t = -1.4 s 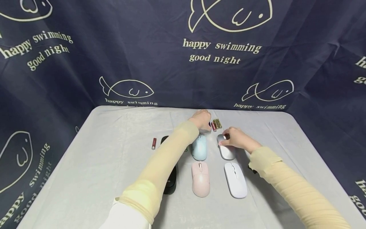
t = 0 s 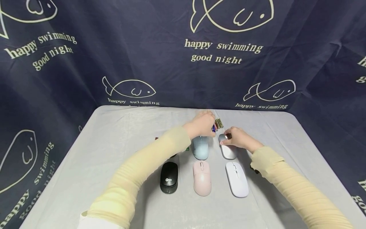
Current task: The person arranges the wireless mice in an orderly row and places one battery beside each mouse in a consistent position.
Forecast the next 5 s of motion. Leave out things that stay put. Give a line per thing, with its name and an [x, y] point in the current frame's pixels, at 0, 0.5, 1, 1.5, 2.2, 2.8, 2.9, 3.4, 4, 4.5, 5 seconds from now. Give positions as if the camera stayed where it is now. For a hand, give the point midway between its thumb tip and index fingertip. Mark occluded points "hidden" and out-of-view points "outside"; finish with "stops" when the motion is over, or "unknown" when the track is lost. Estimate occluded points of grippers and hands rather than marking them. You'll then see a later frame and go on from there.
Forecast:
blue battery: [213, 128] [215, 136] [216, 143] [218, 146] stops
left hand: [218, 128] [219, 138] [220, 142] [222, 146] [222, 147] [222, 147] [222, 147] [221, 144] [219, 136] [218, 127] [220, 123]

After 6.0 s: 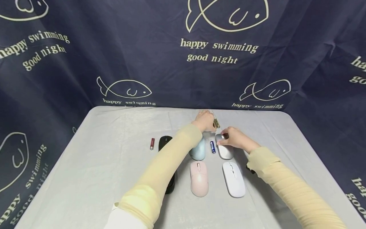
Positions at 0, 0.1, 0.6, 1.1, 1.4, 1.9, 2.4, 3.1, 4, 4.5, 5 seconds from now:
red battery: hidden hidden hidden hidden [212, 126] [208, 121] [203, 119] [195, 126] [181, 143] [170, 151] [157, 162]
left hand: [217, 126] [217, 126] [216, 127] [216, 126] [215, 126] [210, 121] [207, 119] [198, 127] [185, 144] [173, 153] [160, 163]

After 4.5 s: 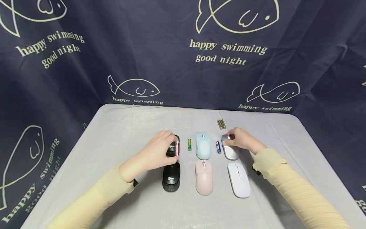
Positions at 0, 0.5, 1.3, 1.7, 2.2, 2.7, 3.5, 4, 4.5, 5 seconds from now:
red battery: [177, 149] [164, 159] [157, 169] stops
left hand: [180, 151] [167, 160] [160, 172] [159, 171] [159, 171] [159, 171] [163, 160] [170, 149] [177, 133] [188, 119]

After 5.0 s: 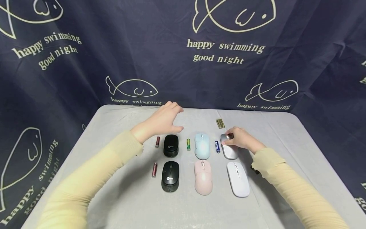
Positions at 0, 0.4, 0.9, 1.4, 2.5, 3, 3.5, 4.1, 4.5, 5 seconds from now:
left hand: [186, 119] [196, 115] [205, 112] [210, 111] [218, 117] [224, 123] [224, 124] [223, 124] [223, 123] [222, 117]

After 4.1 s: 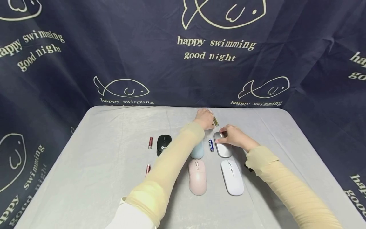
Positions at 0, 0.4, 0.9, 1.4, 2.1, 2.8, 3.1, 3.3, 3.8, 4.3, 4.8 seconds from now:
gold battery: [213, 123] [213, 121] [212, 116] [210, 117] [204, 124] [195, 131] [192, 136] [189, 139] [184, 148] [180, 157] [181, 166]
left hand: [216, 123] [216, 122] [215, 116] [213, 116] [207, 124] [198, 134] [195, 138] [193, 141] [187, 149] [184, 159] [185, 167]

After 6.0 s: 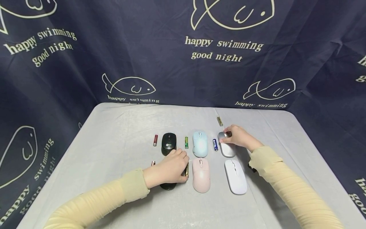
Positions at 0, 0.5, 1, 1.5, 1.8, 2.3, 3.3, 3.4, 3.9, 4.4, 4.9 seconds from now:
left hand: [191, 171] [191, 171] [194, 159] [201, 143] [205, 136] [214, 127] [223, 117] [224, 117] [225, 118] [226, 122] [226, 123]

